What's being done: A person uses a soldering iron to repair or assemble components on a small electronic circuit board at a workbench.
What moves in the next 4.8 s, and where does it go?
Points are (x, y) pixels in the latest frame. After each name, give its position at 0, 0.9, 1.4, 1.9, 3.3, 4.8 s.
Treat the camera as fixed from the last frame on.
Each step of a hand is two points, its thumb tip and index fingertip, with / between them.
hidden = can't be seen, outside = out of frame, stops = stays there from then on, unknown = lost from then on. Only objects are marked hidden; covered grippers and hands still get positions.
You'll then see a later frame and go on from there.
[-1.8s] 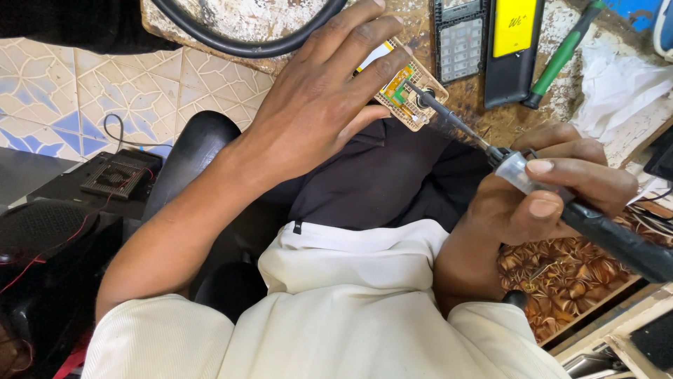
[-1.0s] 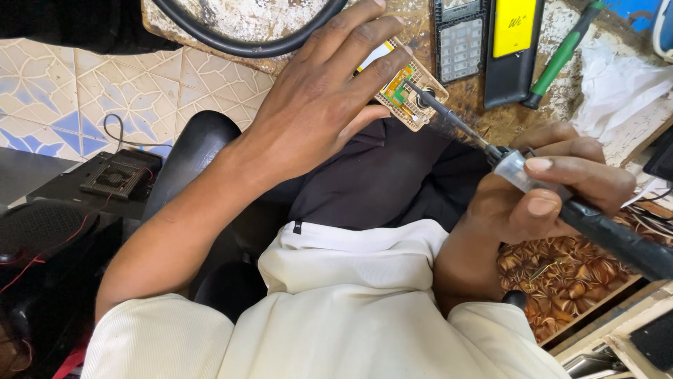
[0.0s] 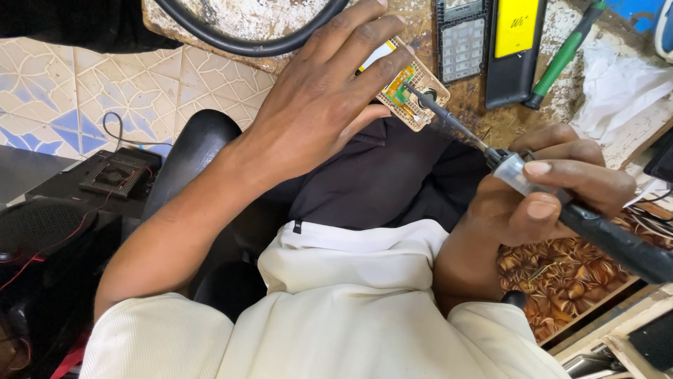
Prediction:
small phone circuit board with screen: (394, 78) (391, 92) (396, 86) (394, 100) (385, 73) (383, 76)
soldering iron with black handle: (519, 175) (550, 191) (580, 185) (574, 202) (579, 229) (527, 198)
left hand: (393, 113)/(408, 54) (380, 122)/(399, 56) (395, 116)/(390, 46) (402, 131)/(384, 54) (385, 89)/(382, 83) (384, 93)/(380, 84)
right hand: (542, 204)/(545, 174) (599, 221)/(581, 191) (589, 180)/(615, 203) (587, 192)/(584, 203) (594, 261)/(582, 245) (552, 235)/(534, 218)

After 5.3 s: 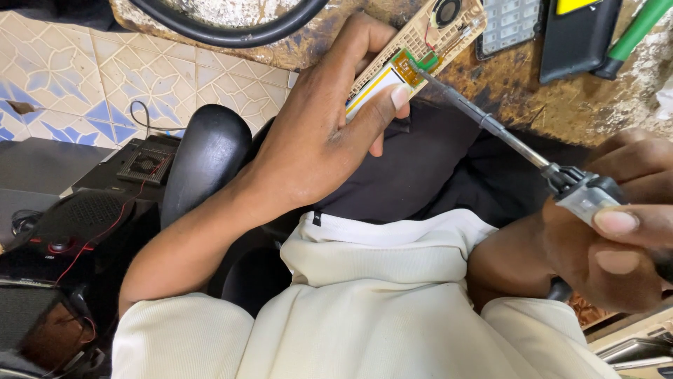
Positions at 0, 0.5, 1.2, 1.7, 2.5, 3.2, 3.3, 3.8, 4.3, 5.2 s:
small phone circuit board with screen: (404, 66) (406, 71) (418, 70) (418, 73) (415, 71) (416, 73) (416, 73) (416, 73) (416, 73) (400, 96)
soldering iron with black handle: (590, 202) (593, 204) (584, 193) (586, 196) (587, 193) (583, 195) (581, 192) (580, 193) (584, 197) (590, 217)
left hand: (403, 91)/(398, 75) (410, 93)/(401, 83) (416, 99)/(412, 87) (420, 98)/(411, 88) (417, 98)/(409, 88) (418, 100)/(410, 91) (420, 100)/(408, 92) (417, 100)/(410, 92) (418, 102)/(411, 90) (376, 91)/(377, 112)
right hand: (622, 250)/(600, 226) (616, 248)/(602, 228) (605, 239)/(594, 215) (604, 240)/(599, 219) (606, 236)/(603, 215) (601, 240)/(596, 217) (597, 235)/(594, 220) (598, 235)/(595, 217) (600, 243)/(600, 223) (614, 265)/(602, 241)

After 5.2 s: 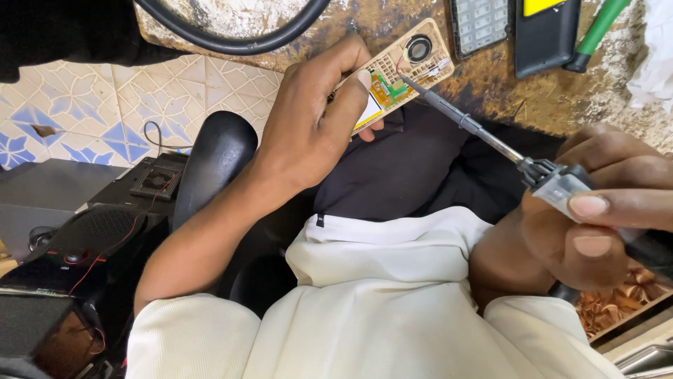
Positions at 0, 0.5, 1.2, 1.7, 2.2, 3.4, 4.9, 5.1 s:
soldering iron with black handle: (565, 192) (540, 186) stops
right hand: (588, 232)/(578, 213) (563, 223)/(554, 209) (552, 217)/(546, 200) (558, 216)/(553, 200) (554, 219)/(546, 203) (552, 221)/(549, 205) (565, 222)/(559, 207) (555, 219)/(546, 204)

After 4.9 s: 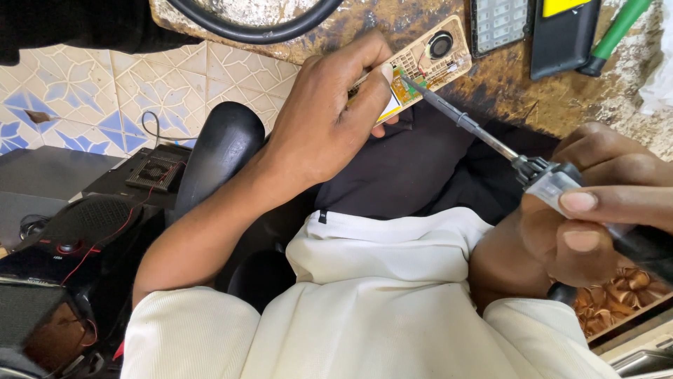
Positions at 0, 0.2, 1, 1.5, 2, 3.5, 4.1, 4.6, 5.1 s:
right hand: (578, 226)/(571, 210) (567, 223)/(557, 208) (563, 227)/(552, 208) (560, 225)/(555, 210) (566, 223)/(556, 209) (566, 224)/(554, 207) (561, 223)/(554, 207) (555, 213)/(552, 210) (569, 225)/(564, 207)

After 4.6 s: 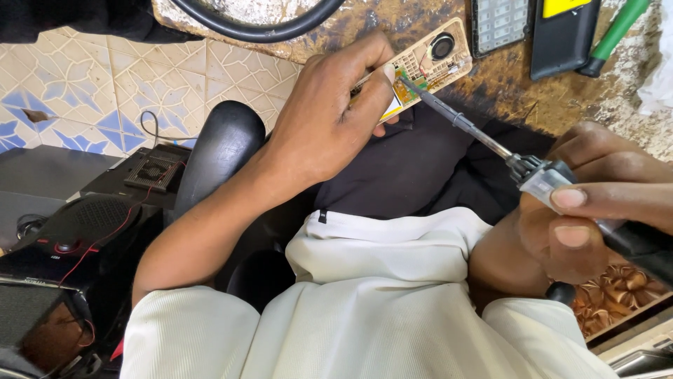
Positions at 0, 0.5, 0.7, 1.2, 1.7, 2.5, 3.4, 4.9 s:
soldering iron with black handle: (548, 185) (553, 188) (547, 189) (545, 188) (578, 189) (633, 199) (638, 202) (544, 190)
left hand: (386, 73)/(376, 97) (386, 73)/(376, 97) (386, 72)/(376, 96) (387, 72)/(375, 98) (386, 72)/(381, 94) (411, 58)/(397, 91) (399, 65)/(396, 86) (386, 73)/(395, 89)
right hand: (554, 212)/(550, 210) (568, 225)/(562, 207) (563, 224)/(554, 212) (566, 227)/(557, 208) (598, 229)/(589, 206) (670, 258)/(641, 220) (670, 264)/(655, 228) (552, 234)/(547, 194)

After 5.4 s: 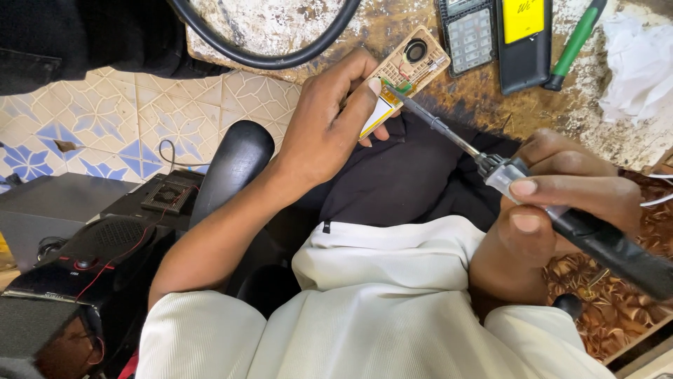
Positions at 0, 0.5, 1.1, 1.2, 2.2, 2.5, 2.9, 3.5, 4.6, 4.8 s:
small phone circuit board with screen: (388, 93) (387, 93) (383, 79) (384, 74) (381, 68) (379, 67) (377, 58) (378, 72) (378, 64) (377, 72)
soldering iron with black handle: (510, 180) (514, 177) outside outside hidden hidden hidden hidden hidden outside
left hand: (371, 90)/(377, 102) (371, 91)/(376, 103) (370, 66)/(378, 87) (374, 61)/(385, 82) (372, 53)/(386, 69) (370, 54)/(387, 65) (368, 49)/(389, 18) (372, 54)/(369, 78) (371, 52)/(383, 54) (369, 56)/(370, 77)
right hand: (520, 218)/(516, 184) (525, 213)/(523, 181) outside outside unknown

